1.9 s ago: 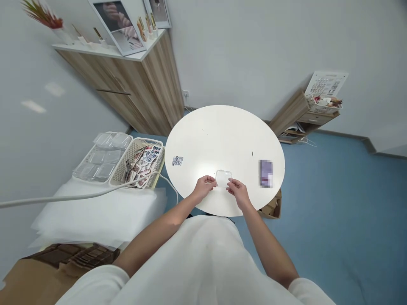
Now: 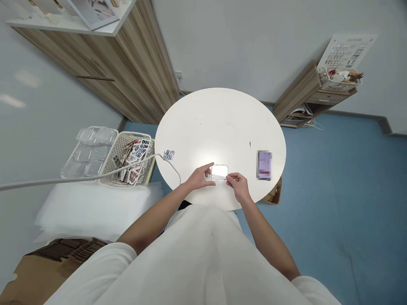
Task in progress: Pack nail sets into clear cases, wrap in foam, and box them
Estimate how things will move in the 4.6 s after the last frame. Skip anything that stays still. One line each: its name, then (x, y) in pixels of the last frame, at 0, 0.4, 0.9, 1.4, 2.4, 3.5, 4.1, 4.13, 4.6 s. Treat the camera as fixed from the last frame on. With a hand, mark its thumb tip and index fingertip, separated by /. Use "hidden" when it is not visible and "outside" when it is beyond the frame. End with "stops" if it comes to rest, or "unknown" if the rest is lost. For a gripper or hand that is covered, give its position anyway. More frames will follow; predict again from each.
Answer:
left hand: (214, 186)/(214, 163) (213, 186)/(214, 167) (215, 187)/(215, 169) (216, 189)/(215, 170) (213, 183)/(212, 175) (208, 185)/(209, 180) (209, 187)/(209, 180) (209, 187)/(210, 180) (212, 180)/(212, 172)
right hand: (227, 176)/(228, 177) (225, 186)/(226, 171) (224, 188)/(222, 173) (225, 188)/(223, 174) (229, 170)/(226, 170) (221, 183)/(221, 178) (222, 185)/(222, 181) (222, 185)/(222, 180) (222, 177)/(223, 172)

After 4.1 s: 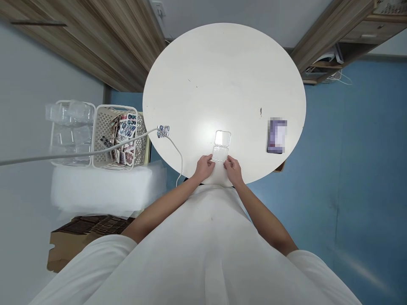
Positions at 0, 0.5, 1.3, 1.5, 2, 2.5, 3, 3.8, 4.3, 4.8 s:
clear hinged plastic case: (221, 150) (222, 142) stops
blue patterned nail set card: (163, 131) (163, 131) (163, 131) (163, 131) (163, 131) (165, 132) (165, 132) (188, 142) (221, 146) (222, 145)
left hand: (213, 163)/(214, 156) (216, 157)/(215, 148) (208, 158)/(207, 149) (192, 155)/(191, 147) (165, 144)/(157, 130) (164, 138)/(161, 125) (163, 139)/(161, 127) (183, 149)/(184, 134) (215, 154)/(217, 141) (215, 153)/(218, 139)
right hand: (227, 161)/(227, 156) (227, 153)/(228, 147) (233, 155)/(235, 148) (227, 151)/(226, 146) (180, 146)/(185, 135) (171, 138)/(175, 126) (172, 139)/(174, 128) (194, 149)/(197, 136) (225, 154)/(228, 142) (225, 153)/(227, 140)

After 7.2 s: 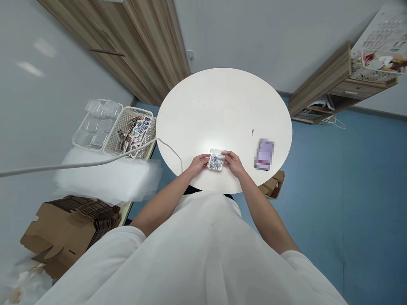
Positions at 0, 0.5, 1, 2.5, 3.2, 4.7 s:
clear hinged plastic case: (216, 160) (213, 159) (211, 153) (164, 130) stops
blue patterned nail set card: (216, 163) (213, 159) (211, 153) hidden hidden (164, 129)
left hand: (211, 159)/(211, 157) (207, 156)/(207, 154) (206, 156)/(206, 154) (163, 139)/(161, 132) (164, 141)/(161, 131) (141, 165)/(139, 161)
right hand: (225, 156)/(223, 154) (219, 160)/(220, 154) (216, 156)/(219, 150) (167, 139)/(172, 131) (170, 138)/(175, 130) (157, 152)/(157, 149)

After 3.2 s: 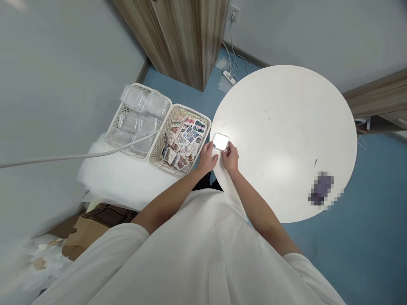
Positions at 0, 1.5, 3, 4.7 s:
white foam sheet: hidden hidden (125, 205) (155, 196)
left hand: (218, 155)/(214, 141) (196, 184)/(192, 177) (154, 189)/(157, 187) (176, 183)/(173, 181)
right hand: (223, 152)/(228, 141) (219, 175)/(215, 168) (164, 203)/(152, 193) (200, 178)/(187, 176)

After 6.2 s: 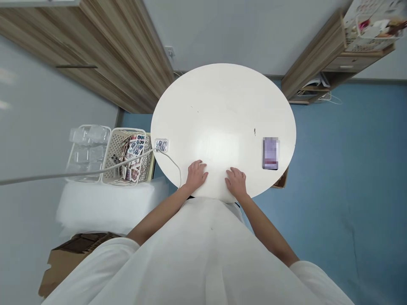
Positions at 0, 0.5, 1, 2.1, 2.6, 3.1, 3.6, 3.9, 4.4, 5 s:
clear hinged plastic case: (162, 145) (162, 145) (161, 146) (198, 157) (218, 177) (218, 179) (214, 179) (214, 179) (216, 178) (215, 185)
blue patterned nail set card: (162, 145) (162, 145) (161, 146) hidden hidden hidden hidden (214, 180) (216, 178) (215, 185)
white foam sheet: (217, 165) (221, 158) (213, 156) (213, 156) (213, 156) (219, 155) (221, 156) stops
left hand: (207, 173)/(207, 165) (206, 173)/(207, 165) (173, 159)/(166, 149) (190, 165)/(194, 156) (208, 184)/(213, 176) (211, 188)/(214, 177) (210, 188)/(216, 180) (210, 189)/(217, 179) (210, 181)/(217, 177) (210, 190)/(214, 183)
right hand: (229, 177)/(226, 171) (227, 175)/(227, 168) (190, 165)/(193, 157) (205, 167)/(206, 158) (227, 185)/(223, 178) (223, 189)/(222, 179) (219, 186)/(216, 178) (219, 183)/(216, 176) (217, 187)/(217, 176) (223, 189)/(218, 183)

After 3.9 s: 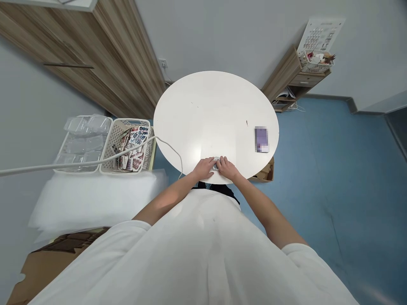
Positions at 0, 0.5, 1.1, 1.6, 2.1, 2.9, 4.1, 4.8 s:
left hand: (212, 174)/(218, 164) (212, 166)/(218, 162) (213, 172)/(216, 167) (213, 163)/(215, 160) (211, 154)/(211, 153) (216, 167)/(217, 157) (203, 157)/(200, 160) (199, 157)/(198, 159)
right hand: (219, 168)/(216, 163) (219, 171)/(218, 162) (224, 172)/(219, 168) (226, 164)/(222, 161) (223, 154)/(220, 154) (223, 156)/(221, 153) (221, 161)/(221, 159) (228, 158)/(229, 158)

